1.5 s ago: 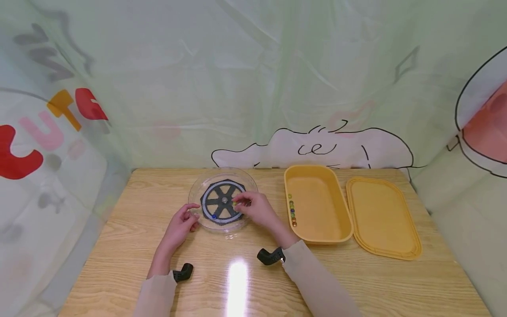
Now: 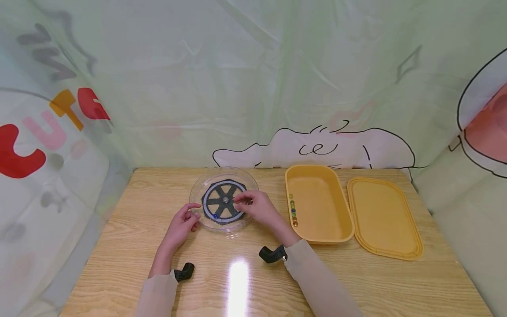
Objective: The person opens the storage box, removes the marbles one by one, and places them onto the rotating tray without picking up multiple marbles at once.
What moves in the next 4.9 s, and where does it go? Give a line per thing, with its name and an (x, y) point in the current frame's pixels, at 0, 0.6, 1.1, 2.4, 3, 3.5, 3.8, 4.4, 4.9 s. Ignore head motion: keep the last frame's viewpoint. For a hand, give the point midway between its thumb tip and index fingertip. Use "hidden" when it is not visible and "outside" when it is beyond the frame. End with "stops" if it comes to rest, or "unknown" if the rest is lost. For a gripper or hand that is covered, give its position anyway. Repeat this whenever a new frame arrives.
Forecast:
right hand: (247, 203) (255, 192) (273, 179) (303, 185) (303, 192) stops

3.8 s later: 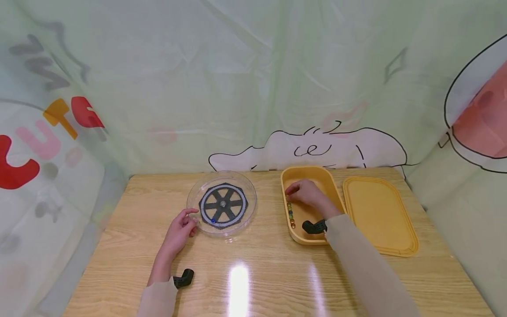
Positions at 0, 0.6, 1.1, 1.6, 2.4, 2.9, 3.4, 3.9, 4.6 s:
yellow glass marble: (288, 197) (288, 197) (288, 196) (288, 190) (284, 183) (268, 186) (251, 197) (244, 203) (237, 204)
right hand: (297, 197) (298, 197) (298, 195) (300, 189) (295, 182) (280, 187) (262, 197) (255, 202) (248, 204)

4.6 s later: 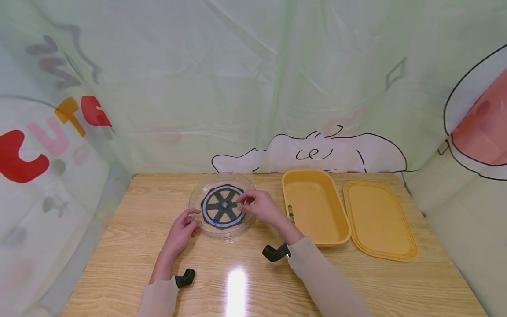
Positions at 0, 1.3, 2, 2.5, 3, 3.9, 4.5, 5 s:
right hand: (250, 205) (267, 196) (296, 189) (301, 193) (301, 201) (300, 206) (300, 205) (301, 200)

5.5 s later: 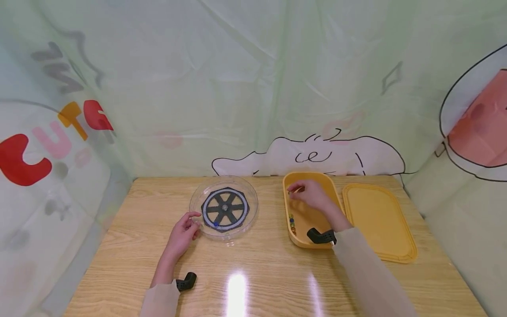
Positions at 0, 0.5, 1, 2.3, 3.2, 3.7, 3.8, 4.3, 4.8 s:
green glass marble: (289, 195) (283, 191) (271, 194) (240, 208) (222, 221) (213, 228) (213, 228) (213, 228) hidden
right hand: (300, 193) (293, 191) (281, 195) (251, 208) (258, 203) (276, 196) (281, 195) (298, 196) (301, 202)

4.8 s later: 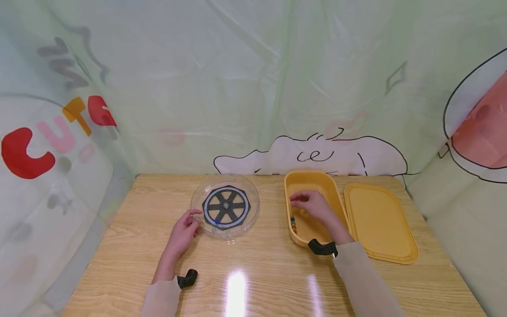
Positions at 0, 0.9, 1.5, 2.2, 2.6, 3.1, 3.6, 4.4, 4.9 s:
yellow-green glass marble: (292, 214) (292, 214) (292, 214) (292, 214) (292, 215) (292, 214) (296, 210) (300, 202) (291, 198)
right hand: (302, 201) (303, 202) (305, 212) (304, 215) (304, 215) (304, 214) (308, 208) (311, 202) (301, 200)

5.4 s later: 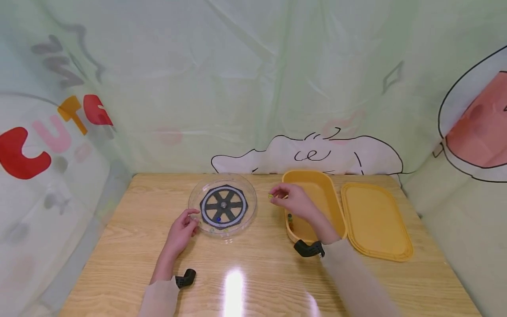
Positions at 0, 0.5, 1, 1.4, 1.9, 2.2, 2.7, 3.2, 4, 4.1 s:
yellow-green glass marble: (271, 196) (254, 203) (249, 204) (245, 204) hidden hidden hidden (203, 223) hidden hidden
right hand: (282, 197) (265, 203) (259, 205) (256, 204) (255, 207) (257, 206) (273, 199) (300, 197) (301, 210) (303, 210)

